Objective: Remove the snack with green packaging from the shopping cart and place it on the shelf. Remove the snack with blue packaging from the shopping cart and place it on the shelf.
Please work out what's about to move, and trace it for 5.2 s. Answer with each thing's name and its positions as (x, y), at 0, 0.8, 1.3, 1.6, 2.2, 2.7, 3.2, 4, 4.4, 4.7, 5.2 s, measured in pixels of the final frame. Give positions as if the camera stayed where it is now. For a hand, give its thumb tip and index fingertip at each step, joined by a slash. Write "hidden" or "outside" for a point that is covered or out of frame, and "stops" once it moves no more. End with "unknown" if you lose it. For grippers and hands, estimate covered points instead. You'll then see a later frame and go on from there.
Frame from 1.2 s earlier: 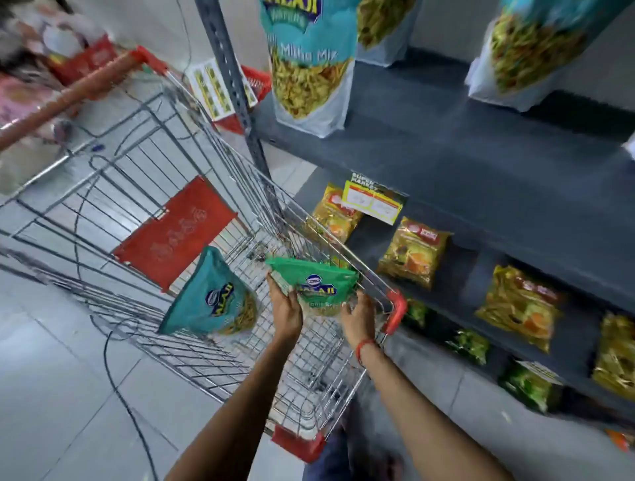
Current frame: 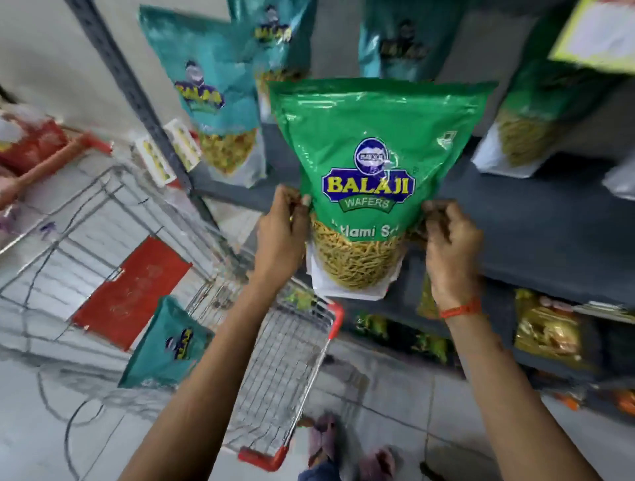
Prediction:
green Balaji Ratlami Sev pouch: (365, 188) (557, 156) (577, 154) stops
blue Balaji Khatta Mitha Mix pouch: (171, 347) (171, 347) (171, 347) (171, 347) (176, 343) (180, 344) (194, 304) (376, 112) (376, 110) (377, 111) (364, 131)
left hand: (304, 199)/(299, 207) (500, 157)/(493, 152) (529, 161)/(514, 140) (393, 220)/(383, 188) (187, 370)/(191, 365) (182, 370)/(178, 378) (163, 335)/(169, 339) (324, 125)/(322, 134) (340, 125)/(336, 127) (360, 162)/(346, 157) (343, 183)/(336, 172)
right hand: (427, 211)/(416, 211) (620, 166)/(611, 165) (624, 165)/outside (424, 205)/(428, 188) (222, 327)/(223, 315) (202, 322)/(200, 322) (221, 283)/(222, 291) (418, 133)/(418, 128) (405, 131)/(410, 128) (367, 170)/(385, 152) (354, 193)/(378, 175)

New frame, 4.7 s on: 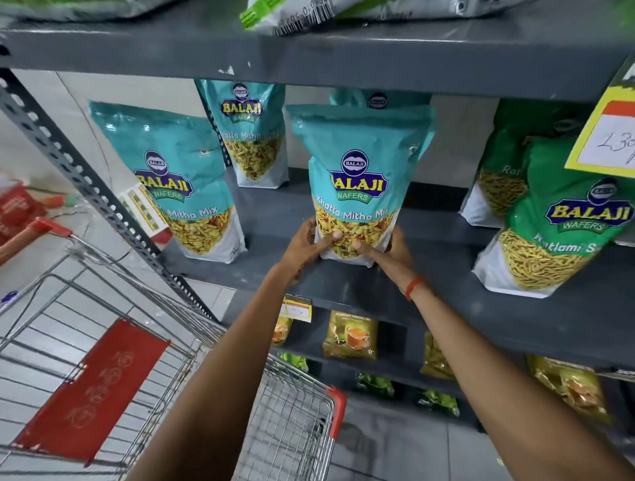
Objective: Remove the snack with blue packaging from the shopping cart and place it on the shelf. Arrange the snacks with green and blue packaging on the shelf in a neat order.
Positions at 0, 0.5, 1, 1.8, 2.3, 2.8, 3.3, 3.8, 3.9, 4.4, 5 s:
green Balaji Ratlami Sev pouch: (566, 220) (566, 220) (566, 220) (554, 222) (581, 243) (579, 240) (579, 240) (579, 240) (579, 240) (553, 240) (582, 246)
blue Balaji Khatta Mitha Mix pouch: (357, 183) (345, 206) stops
left hand: (345, 237)/(329, 227) (329, 265)/(320, 246) (416, 252)/(384, 206) (531, 299)/(503, 263) (573, 285)/(490, 238) outside outside outside outside (520, 308)/(485, 269) (471, 259)/(415, 219)
right hand: (354, 247)/(370, 222) (342, 273)/(366, 247) (451, 241)/(464, 219) (551, 299)/(564, 274) (614, 291)/(623, 271) outside outside outside outside (578, 294)/(587, 270) (505, 263)/(532, 235)

